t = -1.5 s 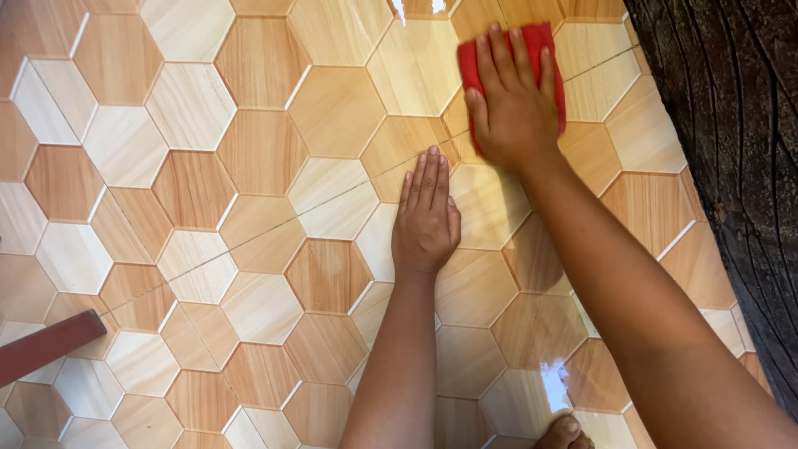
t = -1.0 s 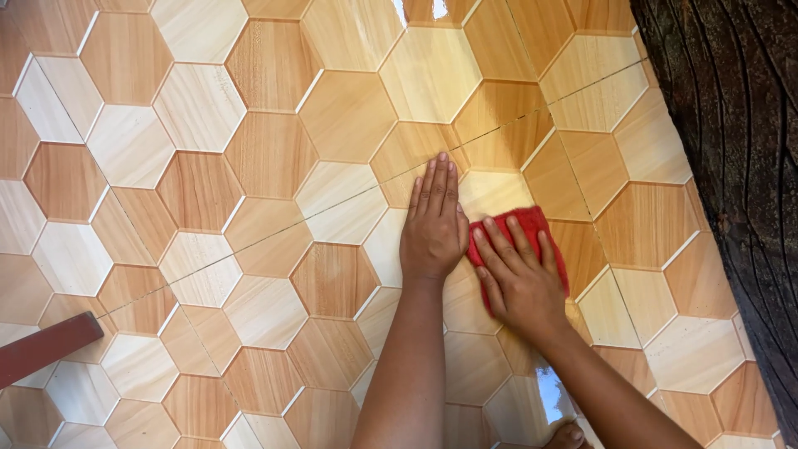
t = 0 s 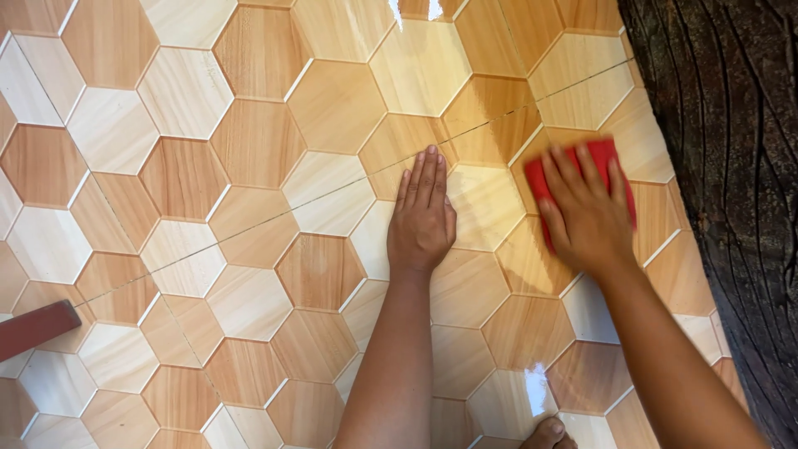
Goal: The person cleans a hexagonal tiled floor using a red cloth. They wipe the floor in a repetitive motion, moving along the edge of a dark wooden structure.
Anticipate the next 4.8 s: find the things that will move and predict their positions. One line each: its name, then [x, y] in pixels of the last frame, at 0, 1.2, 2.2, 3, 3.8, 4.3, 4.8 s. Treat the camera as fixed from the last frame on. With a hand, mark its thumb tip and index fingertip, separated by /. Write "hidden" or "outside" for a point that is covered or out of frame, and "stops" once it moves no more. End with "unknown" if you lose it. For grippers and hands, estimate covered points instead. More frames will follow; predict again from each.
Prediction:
red cloth: [580, 193] [518, 77] [552, 78] [595, 137] [513, 248] [530, 121] [502, 242]
right hand: [543, 202]/[542, 158] [482, 79]/[486, 32] [520, 75]/[533, 27] [554, 128]/[589, 83] [478, 249]/[484, 206] [492, 126]/[504, 76] [464, 248]/[466, 205]

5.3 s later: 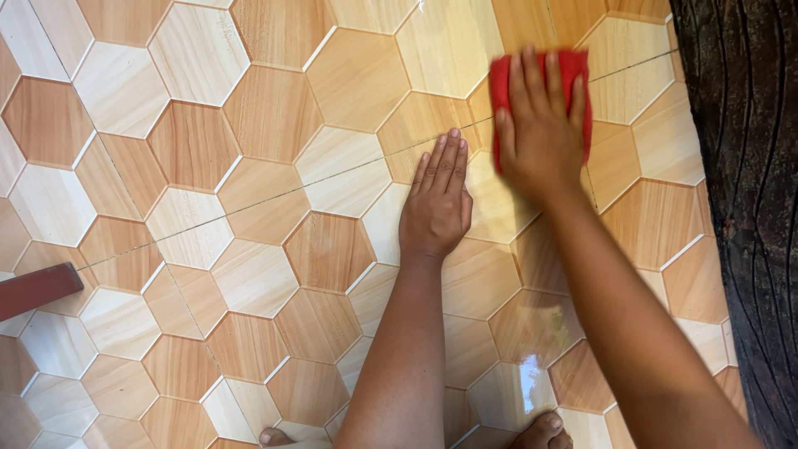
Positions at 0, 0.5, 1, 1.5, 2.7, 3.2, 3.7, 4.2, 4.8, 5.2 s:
red cloth: [540, 107] [536, 214] [571, 110] [497, 226] [308, 62] [499, 245] [475, 126] [462, 269] [471, 131] [446, 270]
left hand: [459, 188]/[464, 142] [459, 185]/[462, 139] [464, 191]/[466, 145] [471, 186]/[469, 142] [339, 70]/[321, 14] [517, 286]/[549, 252] [506, 154]/[525, 106] [482, 310]/[516, 275] [500, 157]/[518, 107] [465, 310]/[493, 273]
right hand: [501, 109]/[514, 56] [500, 220]/[509, 173] [534, 111]/[549, 56] [511, 219]/[533, 180] [541, 279]/[583, 262] [536, 278]/[580, 262] [536, 275]/[582, 259] [537, 276]/[582, 259] [544, 279]/[588, 260] [537, 277]/[584, 260]

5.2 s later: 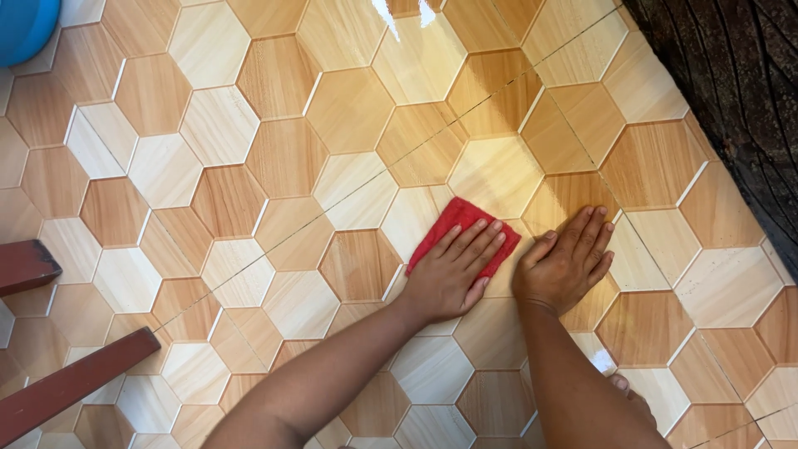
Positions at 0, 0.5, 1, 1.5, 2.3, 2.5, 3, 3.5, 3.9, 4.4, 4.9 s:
red cloth: [463, 246] [454, 129] [466, 239] [474, 146] [471, 239] [459, 144] [466, 200] [475, 233] [459, 115] [474, 257] [439, 121]
left hand: [490, 279]/[507, 237] [488, 147]/[493, 95] [493, 274]/[512, 231] [504, 172]/[518, 121] [498, 276]/[520, 232] [488, 170]/[500, 119] [491, 234]/[509, 188] [500, 272]/[525, 228] [494, 130]/[493, 80] [501, 292]/[520, 250] [474, 132]/[469, 82]

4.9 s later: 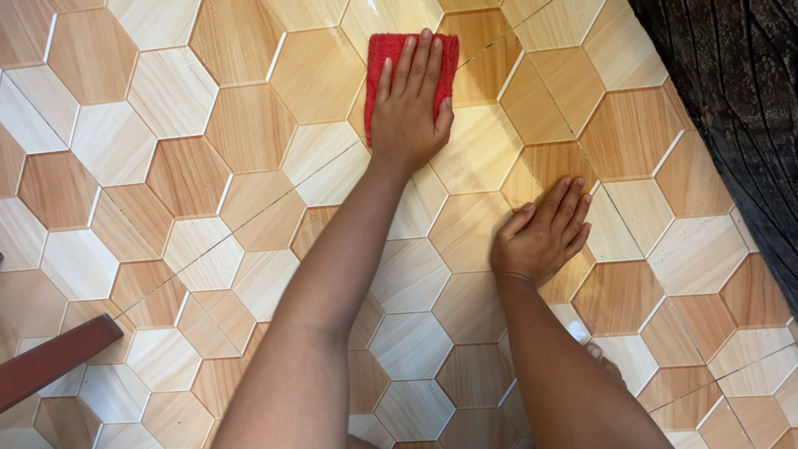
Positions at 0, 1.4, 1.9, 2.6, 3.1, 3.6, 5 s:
red cloth: [410, 87] [460, 151] [484, 63] [485, 185] [500, 98] [486, 108] [468, 73]
left hand: [447, 99]/[440, 44] [491, 176]/[501, 123] [519, 86]/[526, 25] [512, 224]/[532, 173] [525, 127]/[552, 76] [513, 141]/[534, 86] [497, 100]/[513, 45]
right hand: [530, 207]/[568, 179] [572, 249]/[596, 216] [567, 248]/[600, 214] [565, 253]/[602, 219] [549, 175]/[580, 147] [542, 170]/[576, 140] [541, 168]/[576, 135]

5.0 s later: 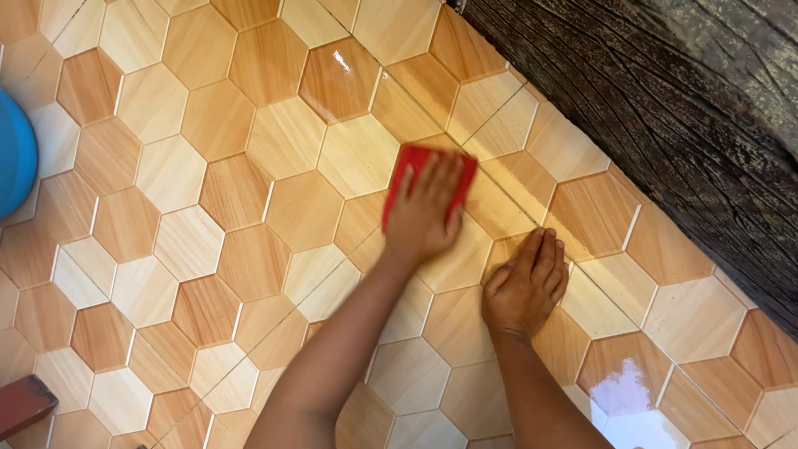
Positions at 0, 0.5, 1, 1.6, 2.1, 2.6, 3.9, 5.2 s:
red cloth: [429, 190] [447, 175] [443, 161] [464, 237] [451, 131] [427, 264] [407, 172] [434, 187]
left hand: [460, 207]/[463, 161] [481, 197]/[486, 152] [478, 174]/[479, 127] [496, 266]/[506, 219] [486, 143]/[485, 96] [459, 288]/[468, 243] [439, 182]/[438, 136] [465, 215]/[479, 174]

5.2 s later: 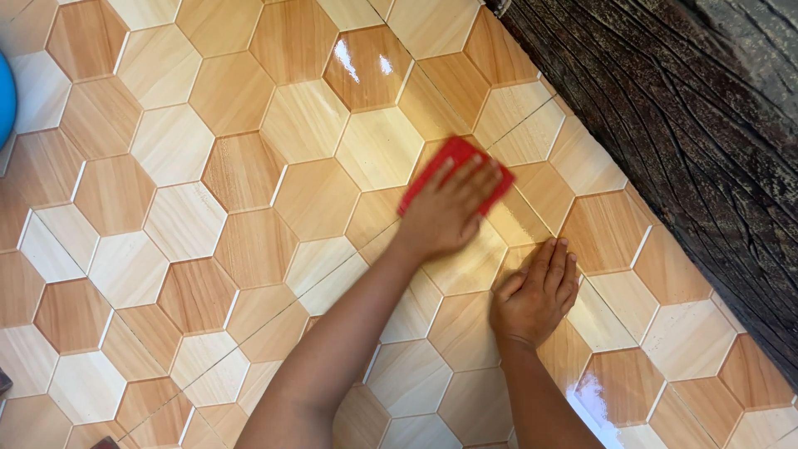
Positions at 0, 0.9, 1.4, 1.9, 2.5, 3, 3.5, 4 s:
red cloth: [455, 185] [441, 173] [379, 154] [435, 190] [447, 105] [513, 194] [522, 225] [605, 291]
left hand: [483, 215]/[501, 175] [471, 201]/[483, 156] [405, 173]/[409, 126] [460, 220]/[474, 170] [478, 114]/[480, 66] [540, 223]/[559, 180] [450, 262]/[452, 215] [468, 230]/[466, 192]
right hand: [529, 270]/[552, 239] [533, 273]/[556, 243] [529, 273]/[555, 239] [529, 269]/[554, 235] [525, 272]/[550, 241] [529, 269]/[554, 236] [470, 208]/[496, 170] [583, 272]/[612, 241]

